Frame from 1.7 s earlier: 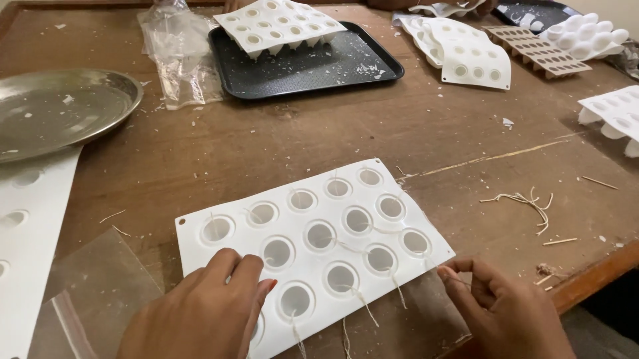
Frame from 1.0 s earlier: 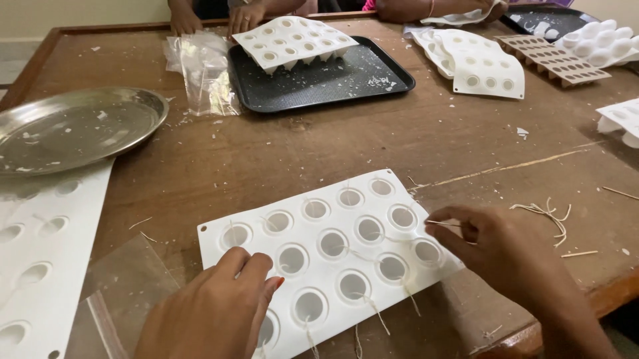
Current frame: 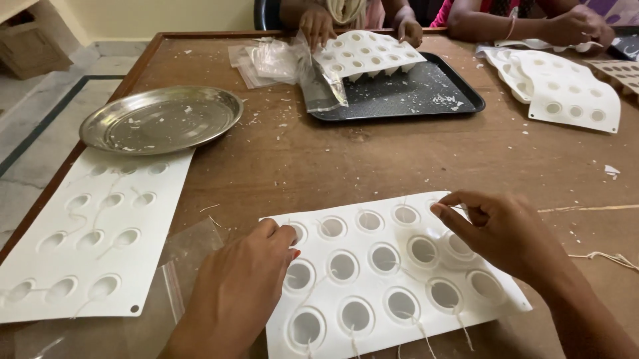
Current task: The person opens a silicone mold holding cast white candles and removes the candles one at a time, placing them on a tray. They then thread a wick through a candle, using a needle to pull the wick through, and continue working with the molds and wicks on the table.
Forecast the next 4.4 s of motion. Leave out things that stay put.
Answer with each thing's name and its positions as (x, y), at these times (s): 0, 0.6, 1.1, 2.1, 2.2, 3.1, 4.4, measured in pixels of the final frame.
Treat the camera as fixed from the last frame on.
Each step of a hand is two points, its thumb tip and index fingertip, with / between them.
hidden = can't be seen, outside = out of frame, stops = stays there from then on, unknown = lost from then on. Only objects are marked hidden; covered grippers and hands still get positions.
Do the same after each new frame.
thin metal needle: (454, 207) (458, 215) (445, 232) (445, 239) (442, 240) (440, 241) (428, 246)
left hand: (293, 254)/(290, 238) (277, 234)/(277, 228) (281, 293)/(249, 287) outside outside (321, 303)/(302, 287) (281, 258)/(268, 258)
right hand: (436, 212)/(443, 213) (435, 218)/(447, 219) (426, 231)/(434, 228) (425, 239)/(439, 239) (423, 240)/(437, 237) (422, 245)/(436, 244) (409, 252)/(420, 248)

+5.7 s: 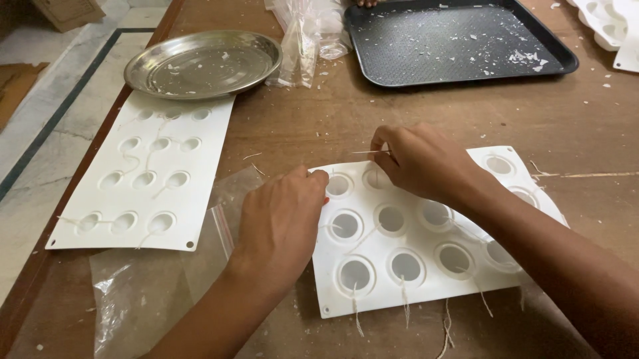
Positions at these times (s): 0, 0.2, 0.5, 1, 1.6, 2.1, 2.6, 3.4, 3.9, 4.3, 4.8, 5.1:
thin metal needle: (371, 152) (383, 145) (438, 147) (430, 210) (427, 221) (432, 219) (529, 113) (543, 177) (536, 185) (558, 170) (553, 133) (549, 140)
left hand: (319, 196)/(310, 196) (320, 198)/(312, 197) (321, 197)/(311, 197) (424, 230)/(416, 192) (399, 233)/(409, 213) (384, 223)/(399, 208) (335, 193)/(315, 187) (331, 201)/(307, 200) (330, 202)/(306, 200) (326, 200)/(304, 194) (315, 189)/(292, 185) (324, 182)/(307, 171)
right hand: (376, 158)/(380, 154) (375, 154)/(389, 141) (451, 172)/(448, 169) (456, 221)/(445, 203) (445, 234)/(440, 211) (468, 230)/(459, 209) (557, 138)/(550, 140) (539, 208)/(534, 199) (539, 203)/(543, 198) (557, 194)/(568, 193) (548, 151)/(540, 165) (534, 168)/(524, 176)

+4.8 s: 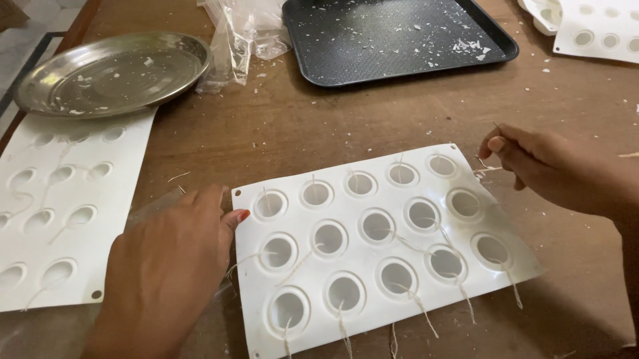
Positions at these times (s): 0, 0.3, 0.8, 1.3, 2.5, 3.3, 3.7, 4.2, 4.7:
white silicone mold with wicks: (377, 240) (376, 241) (377, 245) (374, 241) outside (68, 196) (49, 202) stops
thin metal needle: (497, 129) (492, 138) (419, 193) (481, 137) hidden (186, 120) (235, 157) (300, 207) (368, 259)
short white wick string: (393, 341) (393, 341) (393, 341) (393, 341) (393, 341) (393, 341) (393, 341) (393, 341) (367, 307)
left hand: (238, 220)/(211, 217) (244, 213)/(225, 199) (303, 236)/(295, 209) (233, 213)/(220, 235) outside outside (18, 222)/(3, 201) (341, 287)/(331, 275) (373, 297)/(368, 285)
right hand: (493, 148)/(488, 163) (479, 170)/(471, 178) (447, 200)/(431, 198) (470, 160)/(481, 176) (122, 112)/(145, 114) (170, 162)/(191, 156) (306, 193)/(316, 214) (420, 354)/(394, 331) (375, 281)/(365, 268)

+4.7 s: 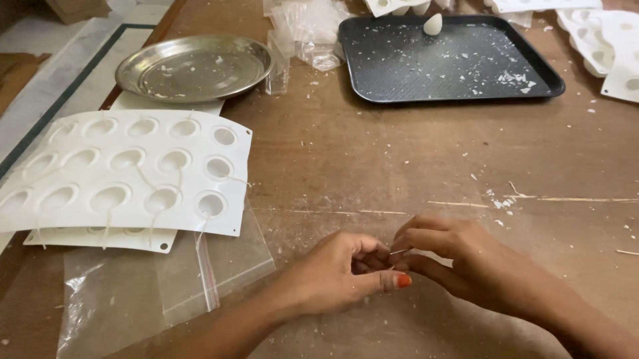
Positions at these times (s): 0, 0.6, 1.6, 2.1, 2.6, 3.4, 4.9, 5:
thin metal needle: (400, 251) (387, 251) (377, 245) (372, 241) (370, 244) (418, 208) (413, 201) (397, 204)
short white wick string: (388, 304) (366, 263) hidden hidden (353, 229) (380, 239) hidden hidden
left hand: (404, 283)/(398, 275) (361, 244)/(367, 251) (364, 251)/(364, 250) (358, 227)/(358, 239) (340, 203)/(354, 215) (365, 229)/(370, 231) (362, 228)/(371, 233) (359, 227)/(369, 231)
right hand: (405, 271)/(396, 260) (406, 257)/(403, 237) (375, 270)/(368, 238) (389, 265)/(386, 246) (392, 267)/(401, 249) (421, 231)/(410, 231) (436, 212)/(417, 218) (438, 210)/(413, 218)

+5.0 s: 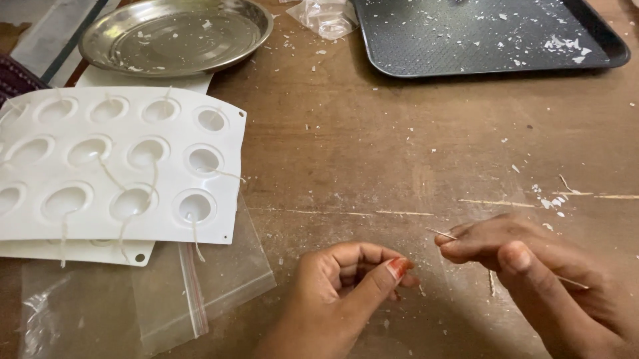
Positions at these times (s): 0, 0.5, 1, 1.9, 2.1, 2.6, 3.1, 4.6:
thin metal needle: (443, 234) (423, 267) (422, 271) (423, 271) (423, 271) (425, 274) (423, 279) (417, 273)
short white wick string: hidden (402, 286) (358, 282) (359, 284) (360, 282) (363, 283) (362, 285) hidden
right hand: (505, 249)/(466, 255) (446, 286)/(435, 271) (448, 290)/(437, 274) (445, 292)/(432, 275) (446, 291)/(434, 278) (445, 294)/(434, 277) (440, 295)/(432, 278) (442, 291)/(420, 280)

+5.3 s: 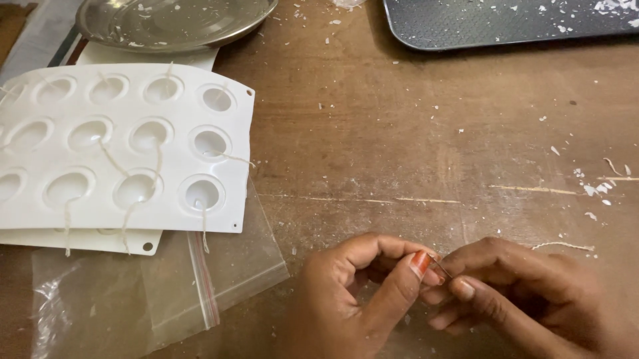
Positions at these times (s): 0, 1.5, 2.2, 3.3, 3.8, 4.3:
thin metal needle: (441, 268) (430, 285) (429, 266) (445, 258) (442, 252) (569, 177)
short white wick string: hidden (416, 329) (420, 265) (445, 278) (433, 239) (432, 259)
left hand: (419, 264)/(432, 264) (428, 289)/(430, 276) (396, 229)/(391, 238) (435, 269)/(427, 260) (449, 290)/(401, 212) (440, 267)/(407, 207)
right hand: (462, 288)/(441, 274) (467, 308)/(443, 284) (468, 293)/(445, 270) (474, 281)/(464, 259) (472, 282)/(460, 265) (556, 221)/(548, 208)

